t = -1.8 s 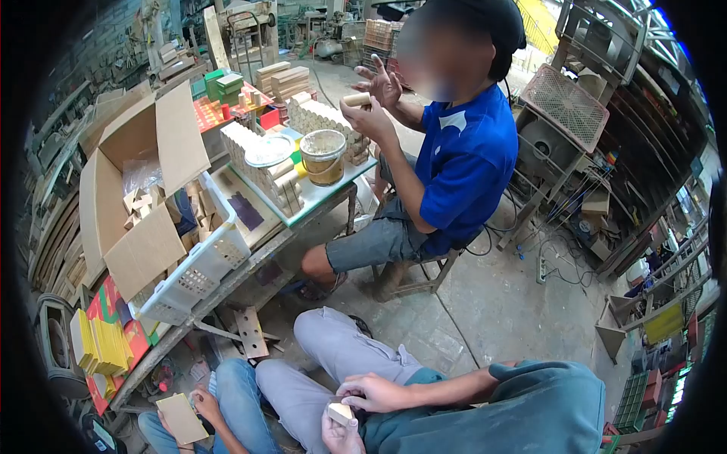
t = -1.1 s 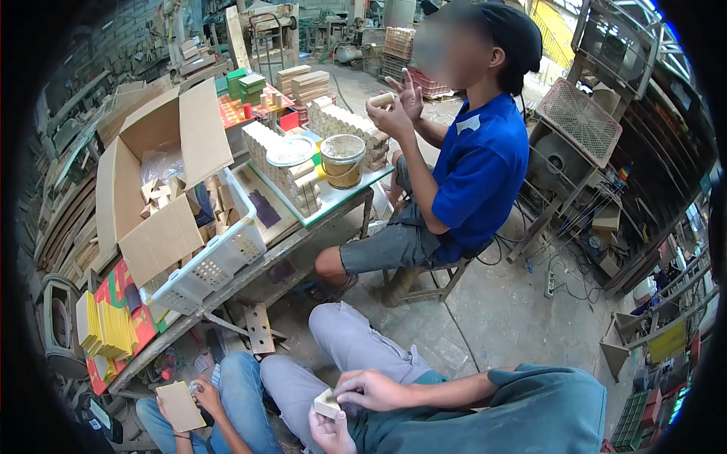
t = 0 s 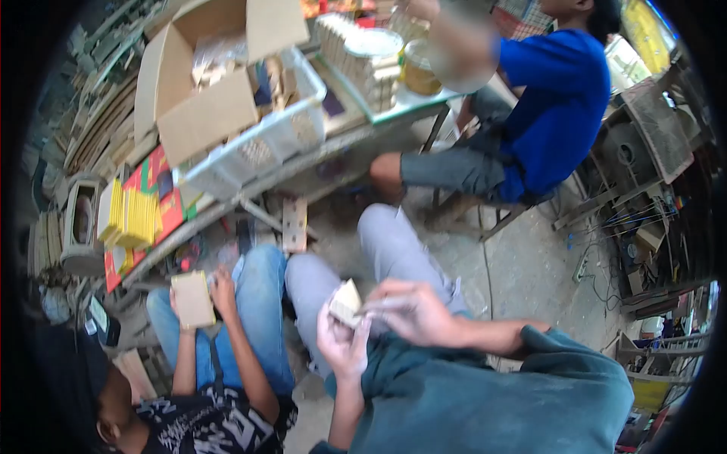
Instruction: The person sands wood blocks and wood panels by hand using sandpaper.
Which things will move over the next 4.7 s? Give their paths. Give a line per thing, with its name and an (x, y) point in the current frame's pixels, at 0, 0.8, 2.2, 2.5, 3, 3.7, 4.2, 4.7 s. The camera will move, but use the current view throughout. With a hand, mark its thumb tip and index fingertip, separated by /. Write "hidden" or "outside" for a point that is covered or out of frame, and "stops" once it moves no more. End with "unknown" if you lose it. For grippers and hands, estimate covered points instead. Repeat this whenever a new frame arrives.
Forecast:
triangular wood block: (345, 304) (344, 304) (338, 303) (337, 303) (335, 304) (336, 302) (331, 297) (341, 302)
small dark scraper blade: (362, 312) (344, 283) (336, 277) (340, 288) (335, 278) (336, 275) (344, 309) (338, 273)
left hand: (367, 319)/(335, 293) (365, 317)/(328, 283) (358, 319)/(319, 285) unknown
right hand: (379, 313)/(368, 307) (361, 283)/(354, 276) (354, 276)/(344, 268) (358, 292)/(346, 286) (352, 280)/(343, 273) (359, 276)/(346, 269) (364, 305)/(353, 298) (359, 271)/(344, 264)

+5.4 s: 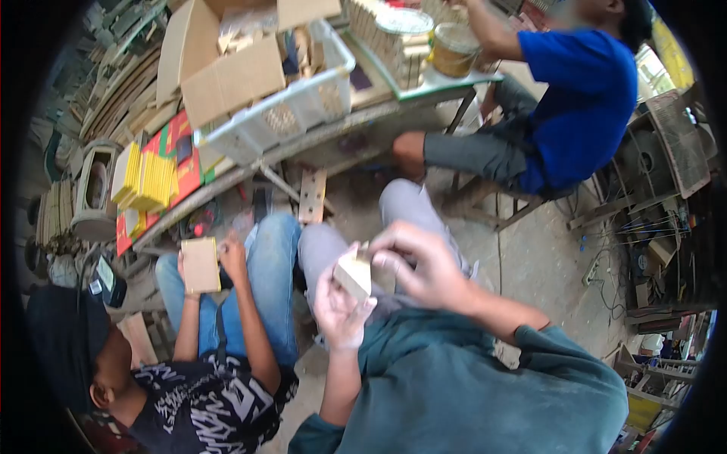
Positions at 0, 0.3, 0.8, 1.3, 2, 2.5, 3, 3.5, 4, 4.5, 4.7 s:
triangular wood block: (353, 274) (350, 285) (352, 290) (362, 299) (367, 316) (366, 303) (359, 264) (347, 239) (331, 239) (341, 253) (338, 247)
small dark scraper blade: (363, 254) (360, 264) (366, 291) hidden hidden (386, 325) (404, 204) (350, 214) (342, 258) (335, 224) (342, 241)
left hand: (373, 300)/(339, 255) (367, 303)/(339, 261) (376, 318)/(343, 270) (386, 337)/(350, 278) (386, 346)/(349, 289) (390, 339)/(354, 282) (391, 301)/(341, 240) (382, 263)/(328, 203) (364, 269)/(318, 216) (372, 278)/(323, 220) (371, 275)/(321, 216)
right hand: (381, 259)/(378, 252) (374, 272)/(371, 265) (383, 298)/(383, 290) (395, 249)/(398, 243) (392, 313)/(396, 308) (393, 332)/(400, 324) (412, 215)/(417, 208) (373, 216)/(362, 202) (367, 255)/(355, 245) (359, 225)/(347, 216) (364, 243)/(350, 230)

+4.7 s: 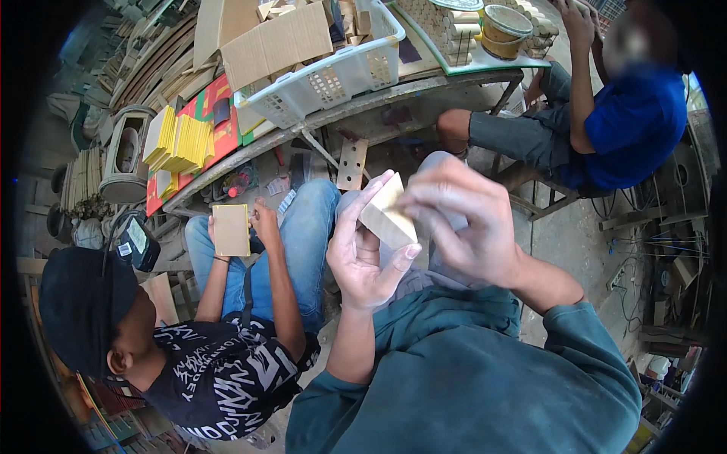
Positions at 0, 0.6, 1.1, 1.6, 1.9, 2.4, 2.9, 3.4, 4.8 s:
triangular wood block: (387, 215) (381, 216) (388, 223) (367, 238) (377, 209) (369, 199) (381, 208) (392, 213) (393, 208)
small dark scraper blade: (394, 209) (406, 238) (392, 190) (402, 159) hidden hidden hidden hidden hidden
reddish sandpaper sheet with blue-printed back: (396, 115) (396, 115) (396, 115) (396, 115) (396, 115) (391, 140) (380, 186) (399, 201) (397, 197)
left hand: (419, 247)/(373, 181) (410, 246)/(365, 186) (414, 251)/(372, 191) (366, 252)/(360, 231) (377, 224)/(380, 214) (367, 207)/(375, 194) (387, 207)/(383, 197) (403, 216)/(395, 201) (405, 215)/(398, 199)
right hand: (416, 213)/(405, 198) (421, 236)/(417, 226) (413, 200)/(409, 191) (407, 165)/(406, 165) (381, 128)/(386, 122) (394, 116)/(398, 104) (399, 206)/(381, 186) (413, 219)/(395, 201) (416, 214)/(395, 199)

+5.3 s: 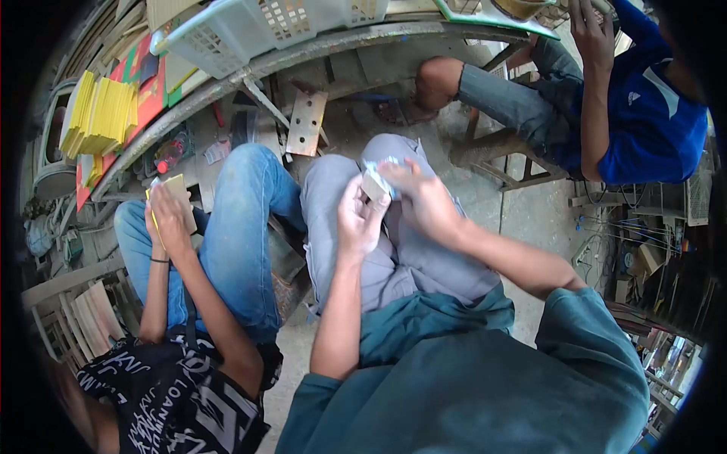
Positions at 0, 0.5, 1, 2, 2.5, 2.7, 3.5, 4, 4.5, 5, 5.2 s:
triangular wood block: (374, 186) (367, 190) (371, 190) (386, 209) (403, 204) (384, 215) (420, 215) (417, 221) (458, 263) (494, 299) (488, 303)
reddish sandpaper sheet with blue-printed back: (385, 175) (380, 185) (385, 185) (387, 182) (422, 165) (412, 213) (455, 180) (484, 182) (497, 242) (540, 330) (532, 358)
left hand: (386, 196)/(376, 172) (381, 195)/(370, 173) (385, 198)/(372, 173) (403, 217)/(381, 180) (415, 229)/(391, 192) (413, 228)/(391, 192) (419, 249)/(400, 199) (407, 259)/(392, 193) (466, 321)/(446, 260) (494, 357)/(479, 280) (487, 358)/(479, 284)
right hand: (407, 201)/(381, 175) (407, 211)/(380, 184) (407, 211)/(383, 182) (410, 206)/(385, 179) (441, 185)/(411, 169) (438, 233)/(408, 227) (464, 213)/(452, 187) (480, 199)/(477, 166) (502, 227)/(493, 194) (522, 303)/(505, 292) (516, 324)/(484, 339)

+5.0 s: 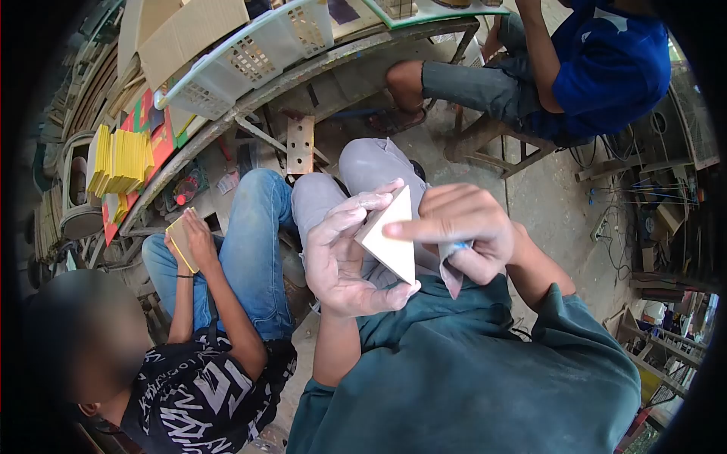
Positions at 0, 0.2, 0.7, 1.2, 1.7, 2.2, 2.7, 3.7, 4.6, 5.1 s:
triangular wood block: (390, 235) (387, 239) (359, 249) (357, 233) (363, 223) (364, 243) (369, 247) (365, 243) (362, 240) (359, 240)
reddish sandpaper sheet with blue-printed back: (453, 264) (453, 294) (467, 275) (447, 201) (447, 175) (431, 241) (435, 241) (430, 275) (440, 294) (434, 261)
left hand: (417, 298)/(360, 215) (412, 301)/(364, 220) (395, 304)/(331, 227) (380, 294)/(330, 197) (387, 267)/(361, 185) (396, 293)/(361, 195) (404, 304)/(357, 199) (401, 297)/(358, 209) (393, 290)/(348, 200) (390, 291)/(341, 200)
right hand: (453, 250)/(395, 227) (449, 271)/(396, 276) (457, 296)/(436, 237) (425, 217)/(418, 188) (439, 166)/(436, 150) (429, 254)/(403, 224) (429, 259)/(400, 219) (426, 287)/(389, 252) (437, 288)/(399, 263) (429, 268)/(393, 237)

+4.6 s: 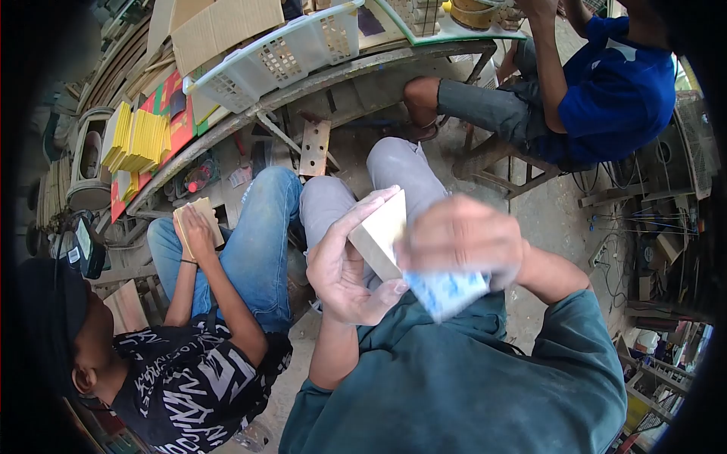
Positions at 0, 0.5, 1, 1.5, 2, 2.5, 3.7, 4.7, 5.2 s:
triangular wood block: (381, 234) (377, 234) (376, 231) (379, 238) (386, 248) (382, 248) (384, 252) (388, 235) (376, 256)
reddish sandpaper sheet with blue-printed back: (445, 286) (442, 257) (439, 251) (448, 275) (459, 298) (456, 305) (457, 325) (471, 208) (457, 216)
left hand: (405, 279)/(371, 198) (402, 281)/(363, 198) (403, 278)/(361, 196) (407, 282)/(368, 198) (413, 297)/(373, 208) (409, 293)/(368, 212) (411, 302)/(371, 216) (415, 302)/(404, 249) (389, 261)/(402, 235)
right hand: (443, 282)/(412, 255) (437, 264)/(409, 232) (434, 257)/(408, 227) (439, 278)/(414, 249) (450, 282)/(424, 255) (447, 302)/(421, 278) (453, 313)/(426, 297) (474, 201)/(452, 179) (460, 209)/(436, 189)

